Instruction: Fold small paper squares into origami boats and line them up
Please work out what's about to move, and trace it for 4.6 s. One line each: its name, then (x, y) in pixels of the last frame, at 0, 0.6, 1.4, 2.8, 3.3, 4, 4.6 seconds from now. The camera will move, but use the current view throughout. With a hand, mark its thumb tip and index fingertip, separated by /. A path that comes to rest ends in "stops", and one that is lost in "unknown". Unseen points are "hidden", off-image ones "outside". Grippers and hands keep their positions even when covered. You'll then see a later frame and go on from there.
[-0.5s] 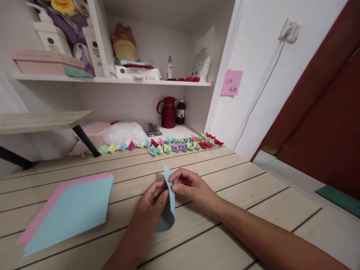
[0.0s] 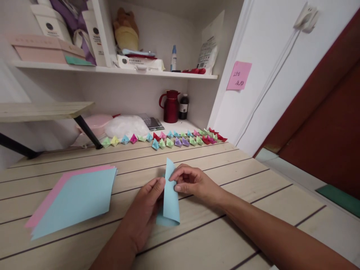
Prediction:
light blue paper square: (170, 194) (172, 196) (174, 198) (175, 197) (164, 191) (171, 188) (170, 184)
light blue paper square: (165, 210) (166, 213) (167, 214) (168, 214) (165, 206) (166, 202) (167, 202)
left hand: (168, 178)/(175, 183) (167, 179)/(173, 183) (168, 179)/(172, 182) (171, 179)/(173, 178) (162, 177)/(163, 182) (172, 181)/(169, 181) (172, 182)/(168, 183)
right hand: (176, 190)/(172, 181) (176, 191)/(173, 182) (176, 188)/(173, 181) (177, 186)/(174, 180) (176, 178)/(170, 172) (174, 184)/(169, 178) (175, 184)/(170, 178)

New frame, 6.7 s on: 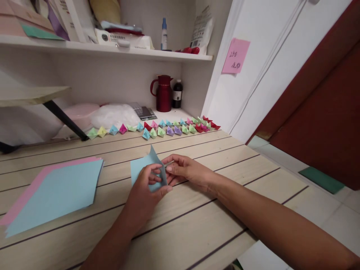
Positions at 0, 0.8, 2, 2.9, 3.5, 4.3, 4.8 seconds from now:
light blue paper square: (156, 164) (156, 163) (153, 161) (141, 169) (156, 172) stops
light blue paper square: (145, 172) (145, 172) (143, 172) (155, 179) (162, 202) stops
left hand: (170, 185)/(162, 168) (170, 185)/(163, 167) (169, 187)/(163, 168) (140, 168)/(130, 155) (160, 177)/(154, 164) (156, 172)/(160, 172) (159, 176)/(156, 169)
right hand: (167, 168)/(163, 165) (165, 175)/(163, 166) (164, 181)/(158, 161) (172, 171)/(164, 157) (165, 159)/(161, 163) (166, 170)/(164, 175) (166, 173)/(166, 179)

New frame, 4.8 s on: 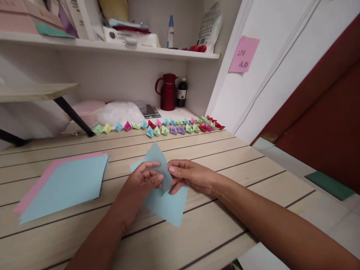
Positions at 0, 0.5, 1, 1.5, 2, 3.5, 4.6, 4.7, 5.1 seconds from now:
left hand: (163, 173)/(160, 167) (162, 172)/(160, 167) (162, 173)/(161, 167) (162, 172)/(161, 168) (167, 175)/(164, 168) (174, 190)/(167, 167) (166, 181)/(166, 169) (166, 183)/(168, 171) (155, 173)/(157, 173)
right hand: (170, 170)/(169, 176) (170, 171)/(168, 178) (170, 174)/(166, 177) (170, 176)/(166, 179) (165, 181)/(166, 180) (165, 173)/(168, 178) (168, 163)/(166, 176) (170, 157)/(166, 175) (170, 163)/(171, 166)

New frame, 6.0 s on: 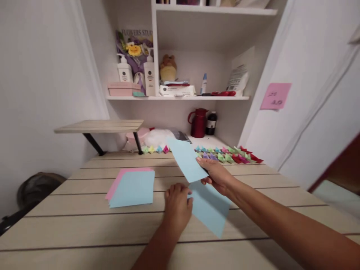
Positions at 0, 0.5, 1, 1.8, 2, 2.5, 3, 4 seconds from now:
light blue paper square: (186, 159) (144, 182) (132, 189) (139, 185) stops
light blue paper square: (209, 205) (209, 205) (209, 205) (209, 205) (209, 206) (208, 202) (207, 195) (208, 205)
paper stack with pink top sheet: hidden hidden hidden hidden hidden hidden (112, 208) (104, 207)
left hand: (189, 199)/(192, 195) (190, 200)/(190, 188) (190, 195)/(190, 186) (189, 200)/(192, 196) (189, 201)/(193, 196) (186, 196)/(187, 181) (188, 191)/(186, 180) (131, 221)/(128, 188)
right hand: (195, 158)/(197, 168) (156, 166)/(162, 175) (147, 167)/(152, 171) (207, 182)/(208, 182) (206, 189)/(210, 187) (211, 180)/(215, 176) (214, 177)/(214, 172) (216, 178)/(213, 175)

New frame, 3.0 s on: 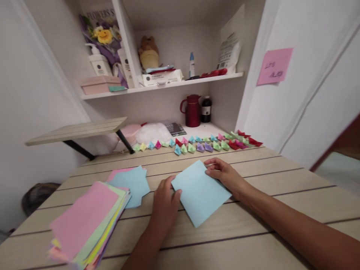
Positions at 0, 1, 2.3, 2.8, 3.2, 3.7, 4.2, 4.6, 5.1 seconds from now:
light blue paper square: (130, 184) (130, 184) (130, 184) (130, 184) (116, 194) (125, 191) (122, 189) (130, 179) (129, 166)
paper stack with blue top sheet: (127, 185) (127, 185) (127, 185) (124, 193) (121, 194) (128, 190) (127, 188) (131, 184) (131, 176)
paper stack with pink top sheet: (89, 224) (78, 226) (25, 257) outside stops
left hand: (177, 190)/(175, 178) (117, 231)/(110, 197) outside/(52, 249) (105, 227)/(103, 190) (100, 202)/(92, 186) (118, 189)/(107, 172) (117, 187)/(100, 173) unknown
right hand: (205, 172)/(205, 165) (209, 171)/(205, 168) (187, 170)/(184, 166) (139, 187)/(150, 172) (138, 182)/(145, 178) (132, 177)/(139, 174) (126, 186)/(128, 171) (139, 171)/(145, 163) (138, 161)/(139, 156)

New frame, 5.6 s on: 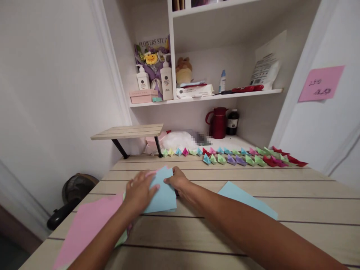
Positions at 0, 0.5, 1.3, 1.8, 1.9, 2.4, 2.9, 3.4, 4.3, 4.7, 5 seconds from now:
light blue paper square: (161, 191) (158, 192) (156, 188) (153, 186) (153, 186) (191, 161) (178, 189) (179, 194) (179, 202) hidden hidden
paper stack with blue top sheet: (159, 193) (158, 193) (156, 189) (154, 187) (154, 187) (190, 165) (177, 190) (181, 187) (177, 198) (181, 189) (187, 206)
left hand: (155, 186)/(154, 176) (162, 203)/(160, 188) (161, 202)/(159, 187) (159, 201)/(157, 186) (159, 199)/(157, 185) (124, 183)/(134, 176) (165, 198)/(167, 182) (174, 200)/(172, 194) (175, 196)/(168, 190) (181, 201)/(175, 192) (173, 199)/(177, 195)
right hand: (163, 181)/(168, 174) (156, 179)/(164, 172) (174, 159)/(167, 175) (156, 193)/(157, 175) (157, 190)/(159, 173) (196, 166)/(194, 164) (190, 184)/(188, 168) (194, 197)/(188, 173) (189, 201)/(180, 183) (189, 200)/(186, 184) (191, 195)/(191, 188)

